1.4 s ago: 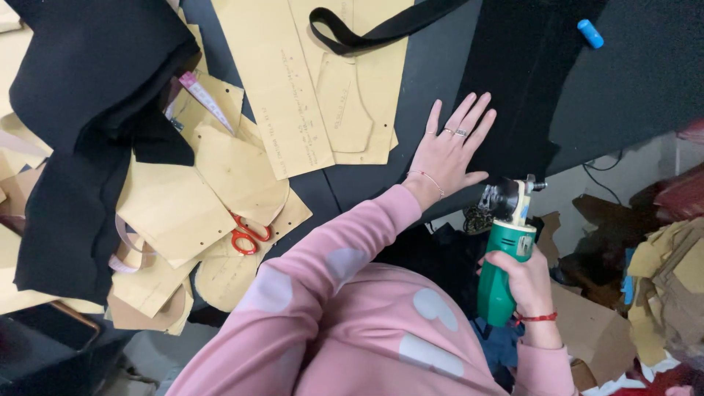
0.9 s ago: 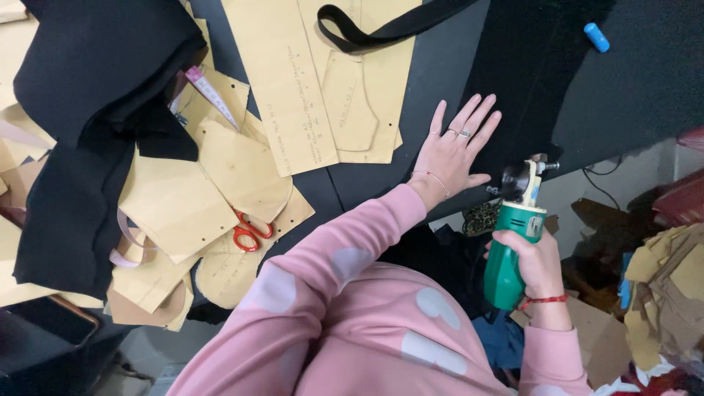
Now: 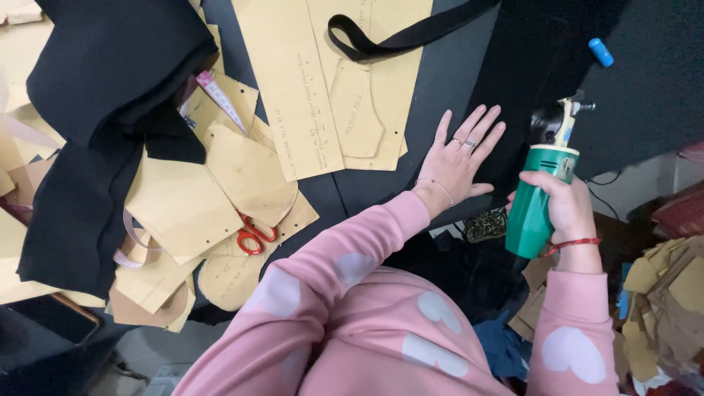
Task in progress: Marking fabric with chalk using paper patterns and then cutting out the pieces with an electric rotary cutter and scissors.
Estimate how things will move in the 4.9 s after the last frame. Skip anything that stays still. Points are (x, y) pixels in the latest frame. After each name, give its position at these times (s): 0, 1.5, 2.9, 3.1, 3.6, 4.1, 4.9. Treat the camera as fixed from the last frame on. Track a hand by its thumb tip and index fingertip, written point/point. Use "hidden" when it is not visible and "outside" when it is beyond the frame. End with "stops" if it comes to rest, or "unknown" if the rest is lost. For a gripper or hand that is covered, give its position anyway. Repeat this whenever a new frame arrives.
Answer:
green electric rotary cutter: (544, 181) (667, 72) outside outside (639, 158) (652, 166) (697, 170)
narrow black fabric strip: (396, 42) (396, 42) (396, 42) (396, 42) (470, 73) (503, 74) (473, 34)
rectangular black fabric cutout: hidden (506, 99) (506, 99) (506, 99) (452, 154) (394, 59) outside
left hand: (490, 191)/(502, 120) (475, 190)/(491, 171) (469, 193)/(479, 186) (473, 191)/(481, 185) (458, 139)/(459, 110) (388, 93)/(384, 46) (512, 47)/(499, 59)
right hand: (527, 173)/(525, 175) (620, 87)/(622, 70) (599, 23)/outside (587, 17)/outside (593, 159)/(597, 126) (561, 152)/(560, 132) (596, 174)/(623, 140)

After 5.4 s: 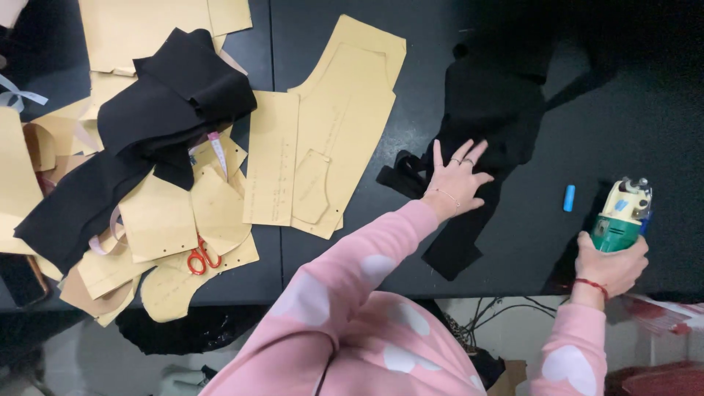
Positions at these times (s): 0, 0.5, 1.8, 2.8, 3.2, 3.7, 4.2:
green electric rotary cutter: (618, 228) (597, 244) stops
blue chalk stick: (569, 198) (569, 198) (453, 291) (611, 306) (470, 341) (454, 349) (481, 171)
large irregular black fabric piece: (489, 126) (466, 182) (429, 215) (476, 258) (415, 226) (410, 234) (421, 202)
left hand: (477, 199)/(489, 175) (393, 289)/(383, 274) (336, 270)/(333, 233) (384, 309)/(408, 253) (347, 331)/(346, 323) (343, 340)/(342, 325) (381, 153)/(379, 133)
right hand: (581, 239)/(632, 241) (545, 218)/(572, 212) (428, 282)/(439, 284) (594, 289)/(605, 285) (452, 333)/(452, 308) (435, 342)/(436, 351) (459, 177)/(471, 176)

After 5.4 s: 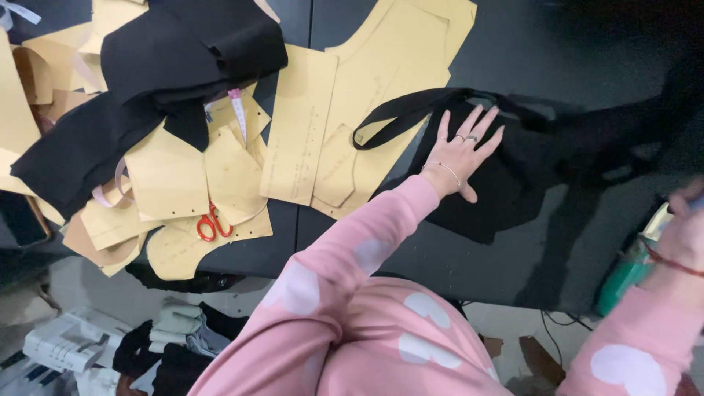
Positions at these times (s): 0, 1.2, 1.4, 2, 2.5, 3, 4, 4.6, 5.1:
blue chalk stick: hidden hidden (640, 250) (492, 182) (344, 198) (225, 229) (191, 217) (204, 209) (204, 211)
large irregular black fabric piece: (495, 176) (493, 176) (465, 175) stops
long black fabric panel: (77, 148) (77, 148) (77, 148) (77, 148) (77, 148) (118, 160) (181, 190) stops
large curved yellow paper pattern: (13, 121) (13, 121) (13, 121) (13, 121) (13, 121) (13, 121) (13, 121) outside outside
left hand: (469, 205)/(503, 130) (470, 214)/(499, 138) (477, 217)/(491, 152) (409, 233)/(423, 227) (154, 263)/(161, 258) (86, 220)/(67, 220) (55, 197)/(53, 186) outside (44, 122)/(29, 117)

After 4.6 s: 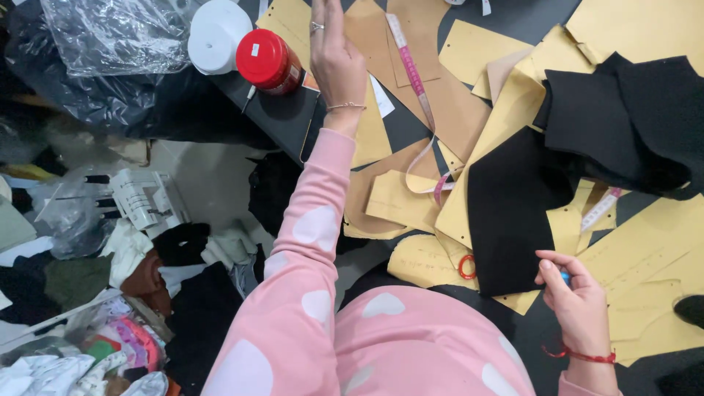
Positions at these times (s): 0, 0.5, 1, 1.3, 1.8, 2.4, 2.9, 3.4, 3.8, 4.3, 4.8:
blue chalk stick: (564, 276) (564, 279) (576, 293) (572, 290) (557, 283) (557, 302) (540, 263) (532, 282) (548, 287) (633, 366) outside
large curved yellow paper pattern: (330, 27) (378, 43) (394, 16) stops
long narrow yellow paper pattern: (481, 53) (481, 53) (500, 60) (526, 52) (488, 136) stops
small rectangular yellow paper pattern: (284, 20) (284, 20) (284, 20) (284, 20) (284, 20) (284, 20) outside outside outside outside outside
left hand: (339, 39)/outside (454, 67)/(447, 53) (464, 51)/(454, 41) (480, 94)/(478, 88) (417, 136)/(413, 129) outside outside outside outside outside outside
right hand: (544, 264)/(540, 253) (542, 268)/(537, 257) (555, 280)/(550, 267) (551, 278)/(546, 265) (536, 271)/(530, 260) (533, 275)/(532, 264) (519, 252)/(517, 241) (518, 264)/(518, 256) (534, 277)/(523, 265) outside outside

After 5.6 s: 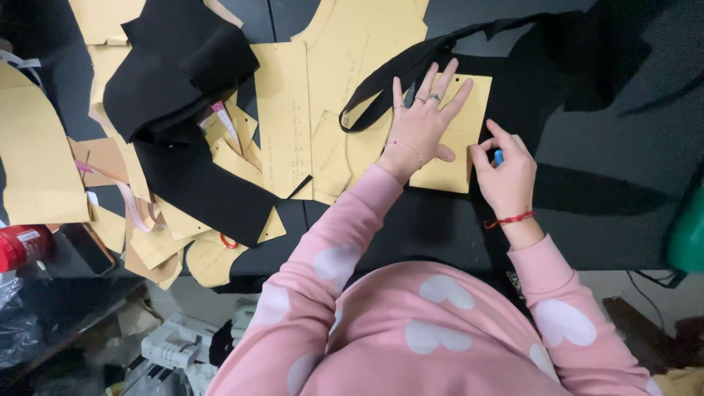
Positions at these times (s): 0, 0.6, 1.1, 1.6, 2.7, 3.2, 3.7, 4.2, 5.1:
blue chalk stick: (498, 157) (503, 156) (510, 145) (505, 139) (492, 161) (502, 140) (419, 145) (483, 59) (560, 133)
small rectangular yellow paper pattern: (451, 134) (458, 130) (457, 127) (467, 119) (465, 122) (465, 121) (474, 114) (472, 128) (481, 122)
left hand: (443, 160)/(469, 81) (454, 156)/(478, 78) (458, 143)/(480, 102) (455, 171)/(492, 100) (450, 164)/(488, 79) (469, 172)/(473, 142) (478, 179)/(481, 164) (473, 160)/(491, 112) (451, 155)/(454, 99)
right hand: (471, 148)/(489, 119) (479, 144)/(491, 130) (489, 145)/(497, 122) (498, 142)/(508, 129) (479, 155)/(480, 144) (490, 145)/(492, 137) (428, 143)/(422, 137) (478, 61)/(478, 47) (568, 136)/(572, 132)

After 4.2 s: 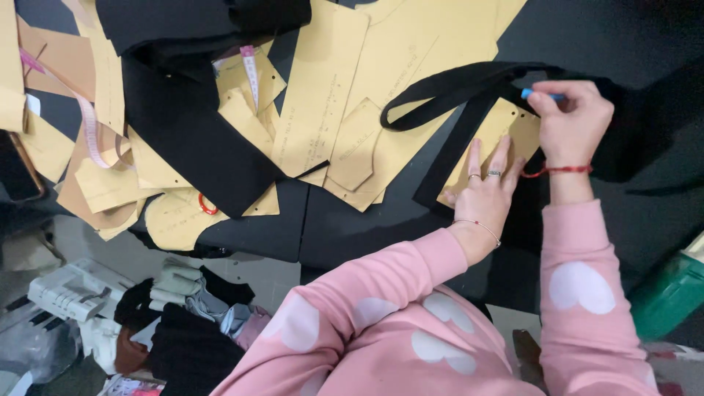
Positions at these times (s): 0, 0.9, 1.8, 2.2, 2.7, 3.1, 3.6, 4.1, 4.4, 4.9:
green electric rotary cutter: (671, 288) (671, 288) (598, 329) (396, 304) (373, 279) (373, 259) (383, 217) (398, 173) (408, 143) (415, 145)
blue chalk stick: (539, 96) (584, 192) (559, 205) stops
narrow black fabric strip: (445, 88) (445, 88) (445, 88) (445, 88) (445, 88) (445, 88) (445, 88) (445, 88) (445, 88) (453, 73)
small rectangular yellow paper pattern: (493, 156) (510, 155) (319, 116) stops
left hand: (489, 190)/(524, 150) (473, 179)/(500, 127) (408, 216)/(418, 203) (408, 207)/(409, 197) (404, 200)/(410, 196) (403, 197)/(414, 193) (404, 196)/(414, 192) (403, 193)/(413, 189) (402, 190)/(412, 186) (402, 87)/(404, 87)
right hand: (530, 94)/(536, 81) (584, 194)/(589, 192) (587, 314)/(595, 298) (401, 291)/(422, 283) (399, 255)/(421, 253) (408, 236)/(430, 234) (429, 198)/(445, 196) (450, 156)/(461, 158) (463, 125)/(471, 133) (462, 146)/(472, 143)

